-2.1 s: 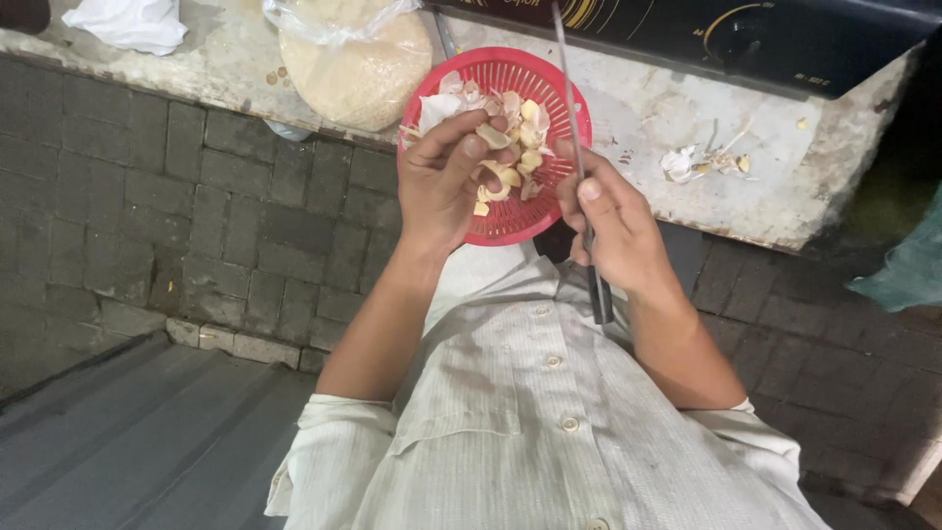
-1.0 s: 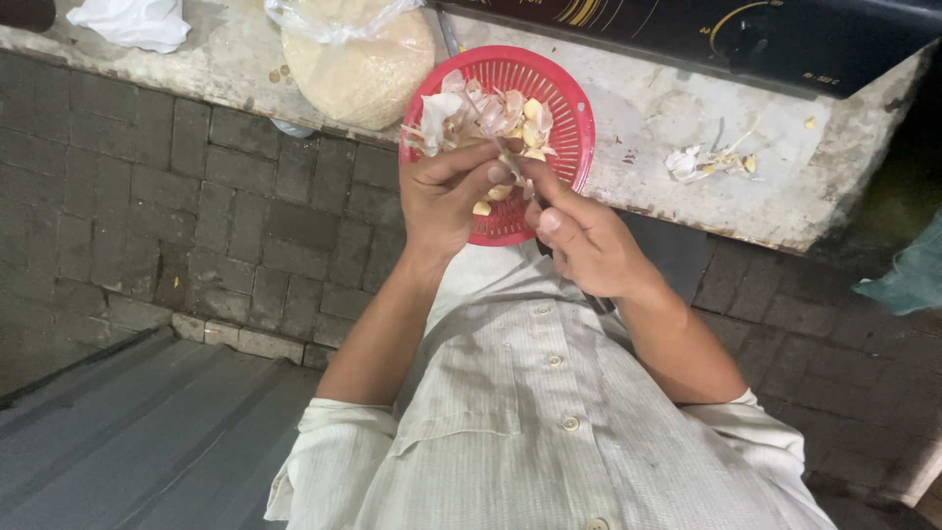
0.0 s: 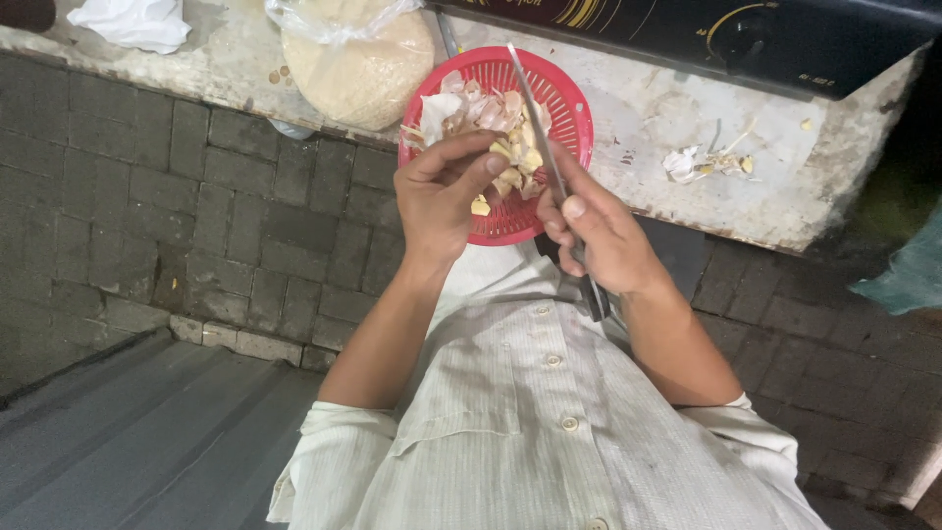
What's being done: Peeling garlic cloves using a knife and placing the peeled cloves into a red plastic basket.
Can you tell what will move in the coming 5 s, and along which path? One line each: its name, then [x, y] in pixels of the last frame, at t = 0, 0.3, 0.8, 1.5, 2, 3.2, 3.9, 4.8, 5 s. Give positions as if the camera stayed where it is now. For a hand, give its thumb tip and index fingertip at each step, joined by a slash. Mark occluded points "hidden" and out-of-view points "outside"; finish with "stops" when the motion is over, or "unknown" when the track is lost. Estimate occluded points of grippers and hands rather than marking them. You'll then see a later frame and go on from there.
black-handled kitchen knife: [558, 184] [546, 197] [549, 199] [552, 184] [539, 192] [658, 164] [630, 167] [670, 191] [667, 191]
garlic clove: [500, 152] [510, 155] [514, 163] [500, 152] [483, 158] hidden hidden hidden hidden
bunch of papery garlic skins: [447, 109] [447, 109] [447, 109] [447, 109] [447, 109] [458, 92] hidden [531, 117] [518, 115]
left hand: [500, 161]/[487, 141] [512, 167]/[494, 147] [507, 174]/[495, 154] [491, 156]/[481, 138] [481, 164]/[480, 143] [513, 202]/[521, 113] [505, 80]/[471, 106] [462, 150]/[521, 110] [505, 127]/[522, 104]
right hand: [571, 200]/[548, 145] [559, 217]/[539, 155] [566, 207]/[531, 163] [565, 200]/[545, 149] [560, 209]/[549, 189] [661, 188]/[638, 149] [636, 190]/[611, 162] [672, 206]/[654, 185] [670, 205]/[650, 186]

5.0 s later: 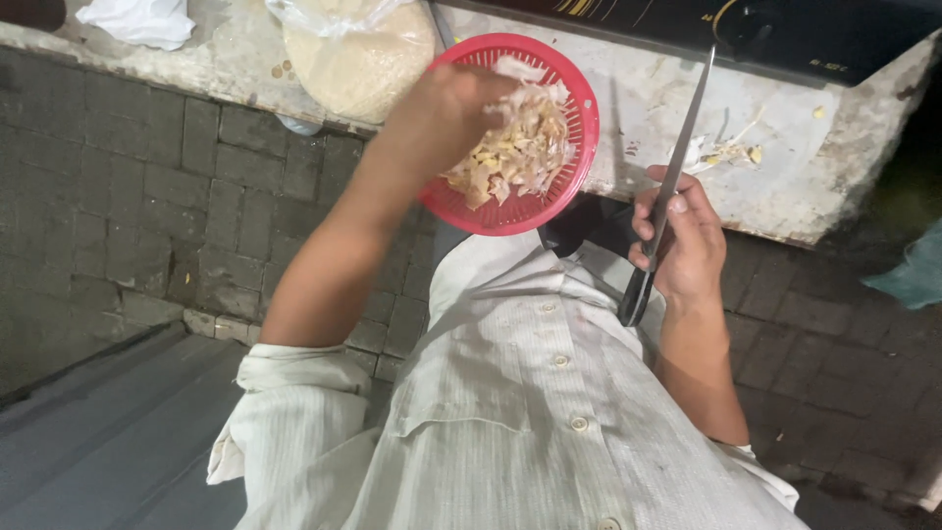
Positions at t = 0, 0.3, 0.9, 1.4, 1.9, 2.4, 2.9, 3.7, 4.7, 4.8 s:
black-handled kitchen knife: [671, 181] [660, 183] [653, 181] [647, 184] [638, 185] [626, 186] [609, 182] [558, 174] [560, 168] [562, 166]
garlic clove: hidden hidden hidden hidden hidden hidden [501, 127] [537, 161] [536, 152] [536, 149]
bunch of papery garlic skins: [512, 100] [486, 80] [497, 101] [534, 101] [500, 92] stops
left hand: [506, 117]/[523, 93] [472, 86]/[461, 90] [450, 144]/[474, 125] [497, 106]/[489, 125] [488, 106]/[500, 109] [510, 122]/[490, 125] [502, 127]/[505, 124] [537, 157]/[538, 147] [537, 156]/[540, 161] [542, 155]/[535, 150]
right hand: [674, 195]/[654, 176] [662, 196]/[644, 177] [655, 195]/[638, 174] [649, 196]/[632, 175] [641, 198]/[624, 179] [628, 201]/[614, 182] [610, 206]/[589, 176] [568, 198]/[552, 145] [573, 191]/[553, 141] [576, 183]/[548, 138]

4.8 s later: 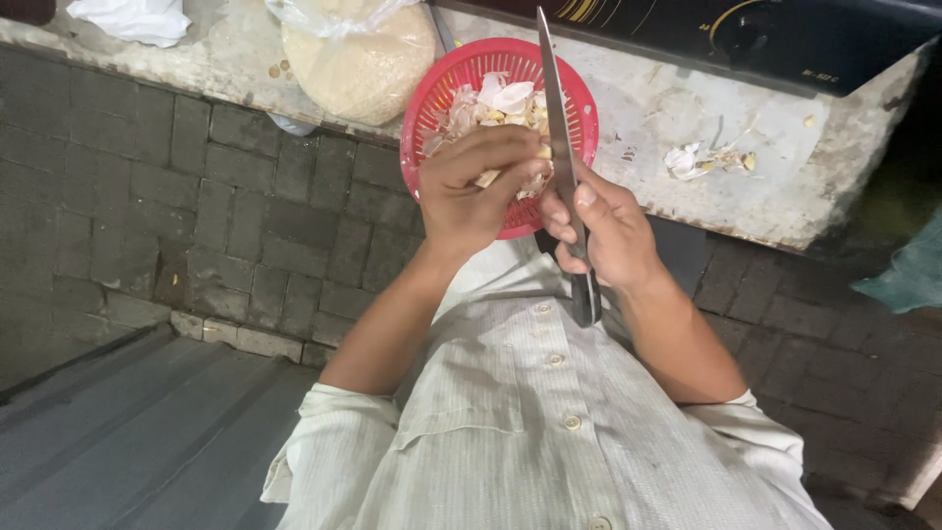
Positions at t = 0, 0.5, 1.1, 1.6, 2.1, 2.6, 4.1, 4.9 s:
black-handled kitchen knife: [565, 169] [564, 162] [567, 178] [530, 186] [530, 186] [540, 183] [533, 187] [539, 192]
garlic clove: [542, 153] [527, 146] [503, 140] [512, 146] [511, 149] [512, 152] stops
left hand: [547, 159]/[540, 154] [520, 152]/[521, 136] [485, 141]/[487, 120] [499, 150]/[501, 131] [505, 153]/[503, 136] [498, 156]/[501, 140] [502, 155]/[493, 139] [502, 160]/[491, 145]
right hand: [579, 186]/[550, 142] [578, 181]/[552, 136] [576, 184]/[555, 160] [541, 202]/[529, 143] [548, 201]/[528, 151] [557, 197]/[534, 150] [553, 206]/[533, 152] [558, 198]/[526, 156]

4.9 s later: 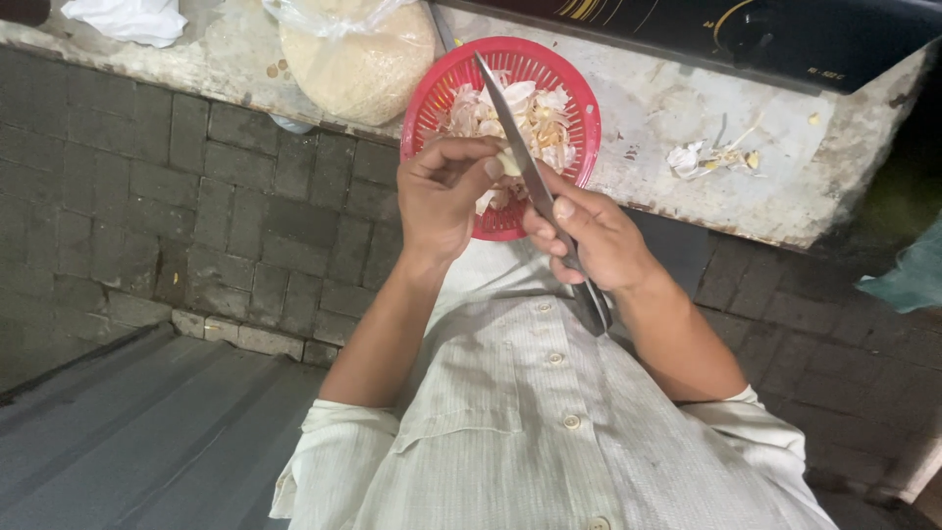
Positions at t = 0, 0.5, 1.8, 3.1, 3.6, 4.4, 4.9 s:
black-handled kitchen knife: [540, 194] [535, 192] [653, 149] [641, 179] [632, 180] stops
bunch of papery garlic skins: [509, 96] [509, 96] [509, 96] [489, 103] [506, 80] [506, 79] [529, 97]
left hand: [502, 162]/[491, 147] [512, 170]/[495, 143] [496, 126]/[511, 116] [466, 138]/[504, 124] [453, 87]/[490, 83] [463, 95]/[477, 101] [487, 102]/[496, 106]
right hand: [559, 201]/[527, 158] [553, 201]/[523, 156] [663, 179]/[633, 153] [648, 198]/[633, 180] [639, 196]/[623, 178] stops

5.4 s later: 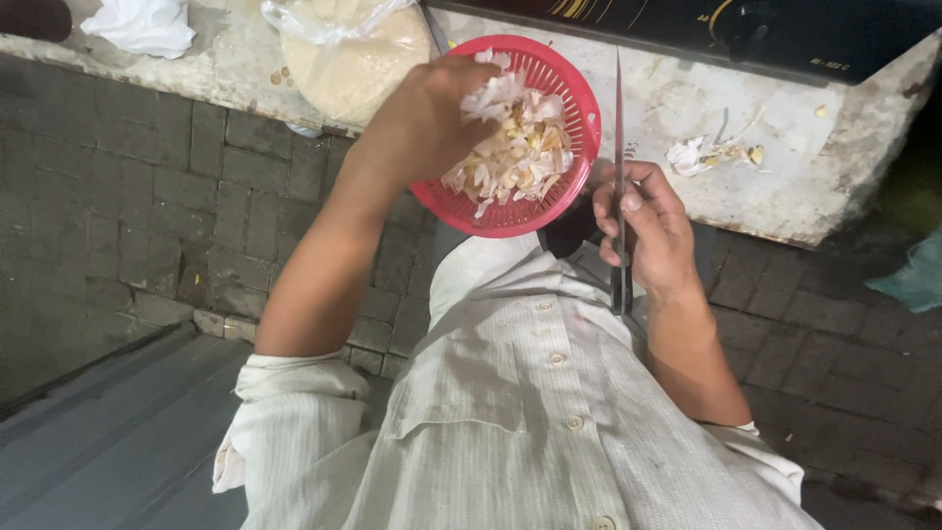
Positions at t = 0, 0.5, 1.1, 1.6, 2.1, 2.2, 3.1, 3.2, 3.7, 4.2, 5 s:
black-handled kitchen knife: [620, 178] [611, 180] [598, 186] [569, 195] [572, 191] [573, 191] [576, 184] stops
bunch of papery garlic skins: [495, 97] [524, 106] [500, 185] [474, 196] [474, 196] [474, 196] [510, 147] [495, 147] [486, 101] [464, 114] [464, 114]
left hand: [492, 128]/[498, 72] [522, 100]/[511, 83] [502, 168]/[473, 175] [465, 116]/[485, 117] [462, 107]/[484, 136] [461, 108]/[473, 126] [481, 139]/[524, 134] [473, 148]/[499, 146] [468, 122]/[495, 125] [530, 161]/[539, 147] [511, 147]/[523, 150]
right hand: [624, 194]/[609, 176] [615, 195]/[599, 179] [608, 203]/[594, 175] [573, 212]/[566, 174] [578, 206]/[569, 173] [578, 207]/[570, 172] [581, 202]/[575, 169] stops

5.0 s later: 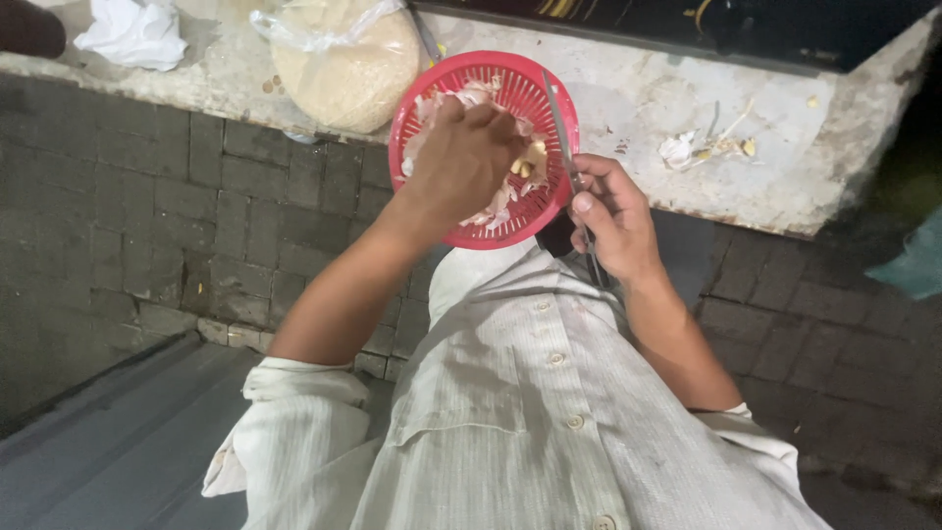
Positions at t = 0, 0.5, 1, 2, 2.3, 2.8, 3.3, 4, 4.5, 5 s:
black-handled kitchen knife: [574, 178] [571, 177] [575, 182] [625, 170] [570, 189] [564, 192] [577, 184] [596, 178] [605, 173] [612, 174]
red plastic basket: [484, 149] [482, 148] [482, 149] [538, 125] stops
garlic clove: hidden hidden [513, 172] [553, 153] [556, 166] [553, 167] [558, 172] [508, 143] [494, 125] hidden
left hand: [503, 146]/[515, 149] [520, 162]/[520, 153] [526, 175]/[509, 168] [559, 169]/[548, 149] [557, 171]/[545, 151] [555, 178]/[540, 170] [566, 190]/[552, 174] [508, 150]/[505, 137] [495, 131]/[500, 115] [484, 160]/[516, 105]
right hand: [577, 196]/[572, 164] [579, 198]/[572, 169] [578, 202]/[576, 165] [633, 195]/[627, 137] [579, 207]/[578, 139] [576, 216]/[568, 155] [599, 205]/[581, 163] [609, 192]/[599, 142] [618, 190]/[616, 151] [618, 191]/[616, 139]

